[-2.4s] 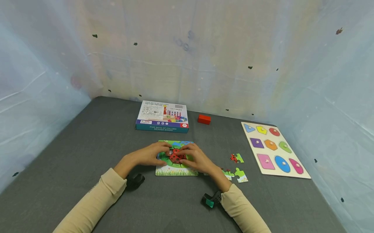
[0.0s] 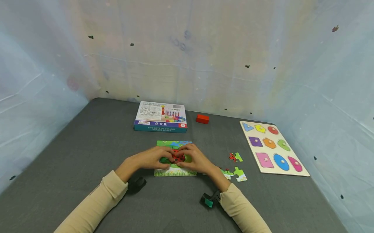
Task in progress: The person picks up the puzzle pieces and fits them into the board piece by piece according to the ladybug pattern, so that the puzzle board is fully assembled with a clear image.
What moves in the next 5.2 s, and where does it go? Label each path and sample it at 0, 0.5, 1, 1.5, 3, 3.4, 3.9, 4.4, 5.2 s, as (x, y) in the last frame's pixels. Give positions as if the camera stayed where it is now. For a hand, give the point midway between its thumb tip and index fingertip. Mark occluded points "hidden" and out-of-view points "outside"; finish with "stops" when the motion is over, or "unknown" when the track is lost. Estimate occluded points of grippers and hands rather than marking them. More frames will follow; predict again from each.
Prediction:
red and green puzzle piece: (236, 157) (236, 157) (236, 157) (236, 157) (236, 157) (236, 157) (235, 158) (227, 154) (198, 155)
right hand: (174, 161) (175, 163) (195, 154) (220, 154) (235, 157) (235, 158) (236, 157) (228, 155) (198, 156)

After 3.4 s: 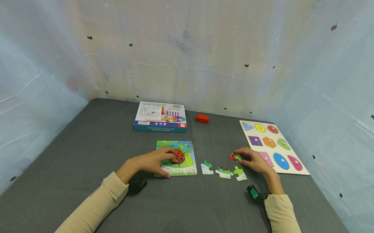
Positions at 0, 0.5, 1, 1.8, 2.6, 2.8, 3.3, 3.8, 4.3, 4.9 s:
red and green puzzle piece: (236, 157) (235, 157) (226, 153) (198, 154) (186, 156) stops
right hand: (235, 157) (236, 157) (228, 154) (198, 156) (185, 158) (184, 158) (183, 159) (183, 158) (183, 159) (183, 166)

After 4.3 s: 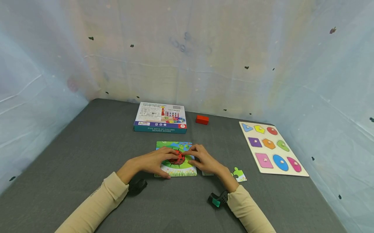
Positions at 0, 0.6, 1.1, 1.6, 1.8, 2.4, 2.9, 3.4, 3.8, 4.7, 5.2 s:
dark green and white corner puzzle piece: (206, 173) (206, 173) (206, 173) (206, 173) (206, 173) (206, 173) (206, 173) (207, 169) (207, 168) (186, 163) (170, 165)
left hand: (173, 168) (172, 169) (167, 168) (165, 164) (165, 163) (161, 163) (161, 164) (161, 164) (161, 163) (163, 161) (164, 158)
right hand: (183, 160) (183, 167) (183, 166) (183, 164) (183, 164) (195, 160) (205, 167) (204, 169) (204, 169) (184, 163) (168, 165)

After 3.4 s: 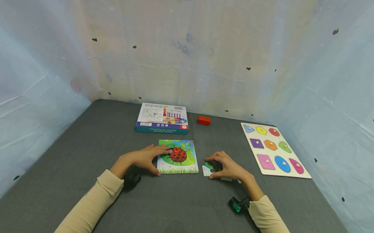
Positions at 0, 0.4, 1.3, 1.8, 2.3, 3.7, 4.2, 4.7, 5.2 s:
dark green and white corner puzzle piece: (208, 170) (208, 169) (188, 164) (171, 165) (166, 164) stops
right hand: (206, 170) (205, 170) (186, 164) (169, 166) (166, 164) (163, 163) (163, 164) (163, 164) (177, 165)

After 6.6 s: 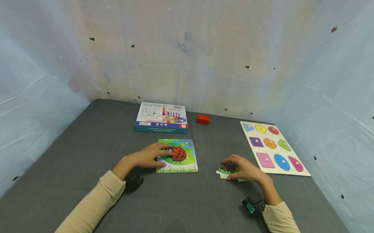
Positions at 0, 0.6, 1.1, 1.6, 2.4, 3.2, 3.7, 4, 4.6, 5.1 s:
green and white edge puzzle piece with ladybug legs: (225, 173) (225, 172) (219, 168) (201, 163) (177, 164) stops
right hand: (222, 172) (221, 174) (216, 169) (198, 164) (176, 167) stops

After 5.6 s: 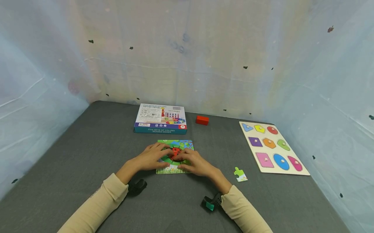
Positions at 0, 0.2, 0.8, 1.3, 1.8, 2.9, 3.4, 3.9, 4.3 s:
right hand: (173, 165) (173, 165) (174, 164) (176, 161) (178, 161) (206, 158) (224, 160) (233, 165) (238, 172)

